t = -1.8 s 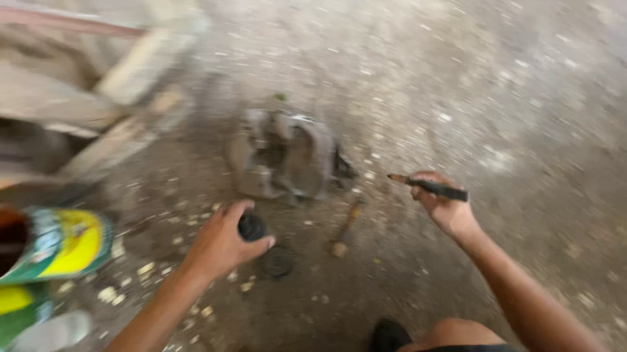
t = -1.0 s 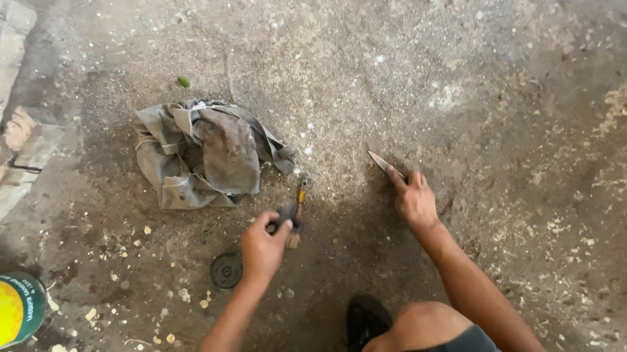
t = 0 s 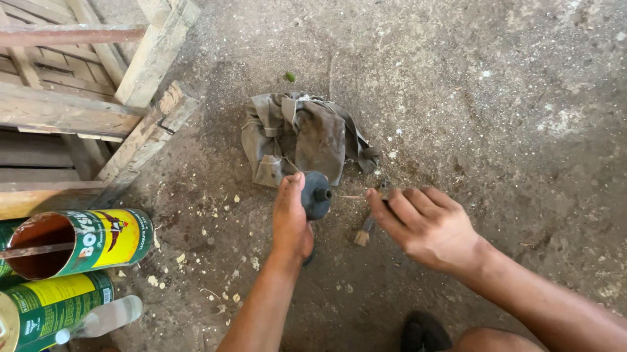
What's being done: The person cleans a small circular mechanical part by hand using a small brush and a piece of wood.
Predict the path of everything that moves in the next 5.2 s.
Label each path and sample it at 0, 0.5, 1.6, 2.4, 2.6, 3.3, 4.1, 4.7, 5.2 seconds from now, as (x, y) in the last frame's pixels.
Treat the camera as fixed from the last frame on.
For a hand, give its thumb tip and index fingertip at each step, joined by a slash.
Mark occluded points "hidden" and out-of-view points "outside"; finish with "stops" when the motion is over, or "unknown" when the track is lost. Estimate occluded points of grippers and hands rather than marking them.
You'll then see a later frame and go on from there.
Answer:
black round disc with spout: (315, 196) (318, 200) (322, 206) (319, 212) (315, 207) (323, 214) (320, 198) (309, 213) (319, 194)
flat pointed metal blade: (390, 199) (385, 205) (418, 218) (396, 200) (408, 200) (396, 207) (390, 199) (427, 204) (418, 196)
left hand: (295, 177)/(303, 181) (314, 186)/(316, 195) (306, 188)/(313, 178) (301, 188)/(313, 186) (296, 185)/(314, 184) (313, 188)/(325, 188) (333, 209)/(314, 178) (326, 219)/(317, 191) (290, 173)/(320, 164)
right hand: (395, 217)/(371, 191) (377, 214)/(361, 194) (406, 229)/(382, 205) (381, 203)/(375, 181) (396, 208)/(380, 188) (383, 219)/(364, 209) (392, 212)/(384, 199) (428, 208)/(422, 192) (422, 206)/(423, 185)

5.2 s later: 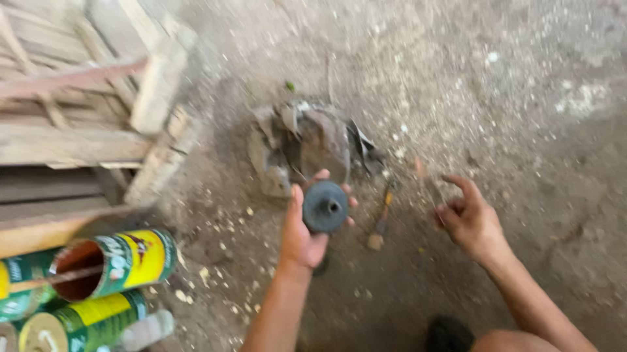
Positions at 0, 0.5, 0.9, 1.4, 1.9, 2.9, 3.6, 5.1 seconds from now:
black round disc with spout: (325, 207) (315, 209) (318, 208) (319, 210) (324, 217) (332, 221) (310, 216) (304, 217)
flat pointed metal blade: (439, 198) (435, 206) (472, 188) (408, 213) (415, 224) (416, 236) (430, 241) (399, 256)
left hand: (293, 190)/(325, 177) (277, 191)/(315, 173) (280, 191)/(314, 175) (286, 199)/(307, 179) (290, 199)/(323, 187) (299, 202)/(329, 189) (289, 219)/(312, 192) (285, 219)/(304, 193)
right hand: (444, 209)/(445, 185) (448, 217)/(430, 198) (468, 194)/(462, 188) (406, 210)/(393, 208) (387, 232)/(376, 214) (373, 228)/(365, 219) (383, 239)/(375, 232) (360, 250)/(350, 243)

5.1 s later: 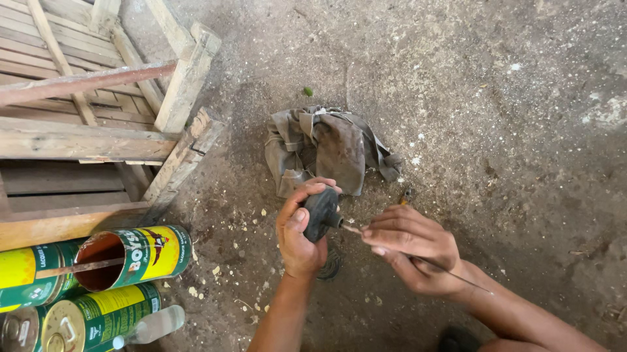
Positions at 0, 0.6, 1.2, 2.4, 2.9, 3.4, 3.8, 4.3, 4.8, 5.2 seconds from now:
black round disc with spout: (322, 214) (316, 210) (321, 214) (320, 218) (323, 217) (330, 217) (328, 213) (347, 234) (353, 224) (362, 228)
flat pointed metal blade: (416, 256) (419, 262) (410, 269) (436, 219) (384, 229) (395, 254) (422, 242) (455, 213) (450, 220) (444, 211)
left hand: (303, 215)/(323, 190) (297, 204)/(314, 182) (298, 194)/(321, 182) (293, 204)/(320, 190) (304, 207)/(324, 191) (323, 214)/(328, 192) (343, 218)/(330, 197) (364, 247)/(361, 220) (342, 207)/(353, 196) (338, 207)/(366, 202)
right hand: (377, 248)/(368, 241) (368, 249)/(368, 239) (368, 254)/(363, 240) (395, 226)/(386, 224) (371, 219)/(365, 215) (366, 240)/(361, 233) (387, 229)/(386, 222) (429, 202)/(432, 201) (440, 220)/(448, 220) (398, 236)/(407, 203)

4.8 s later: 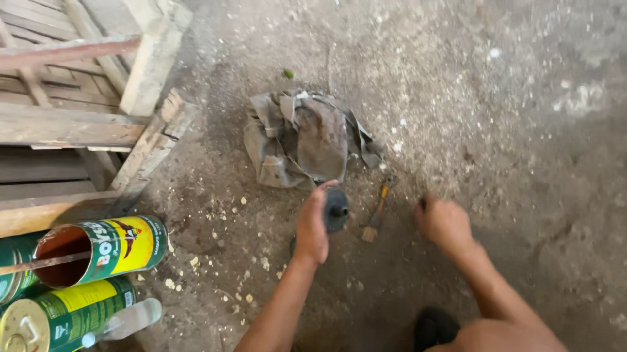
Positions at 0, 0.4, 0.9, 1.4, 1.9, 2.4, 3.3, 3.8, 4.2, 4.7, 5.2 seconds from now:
black round disc with spout: (335, 210) (344, 214) (350, 220) (341, 219) (305, 194) (339, 218) (356, 216) stops
flat pointed metal blade: (427, 203) (423, 195) (423, 195) (429, 187) (433, 201) (433, 199) (439, 203) (427, 207) stops
small gray-brown cloth scrap: (373, 153) (373, 153) (373, 153) (373, 153) (373, 153) (373, 153) (373, 153) (373, 153) (388, 186) (354, 199) (333, 195)
left hand: (323, 193)/(334, 181) (319, 193)/(347, 188) (325, 207)/(345, 198) (314, 204)/(340, 192) (294, 190)/(298, 175) (320, 259)/(299, 225) (331, 264)/(311, 223) (376, 227)/(362, 197) (386, 216)/(369, 181) (372, 210)/(363, 195) (334, 191)/(344, 194)
right hand: (418, 203)/(426, 203) (379, 221)/(388, 188) (363, 217)/(375, 218) (429, 189)/(429, 191) (430, 204)/(435, 187) (335, 244)/(332, 201) (450, 209)/(461, 199) (395, 165)/(398, 142) (399, 195)/(390, 187) (397, 231)/(384, 218) (388, 219)/(395, 216)

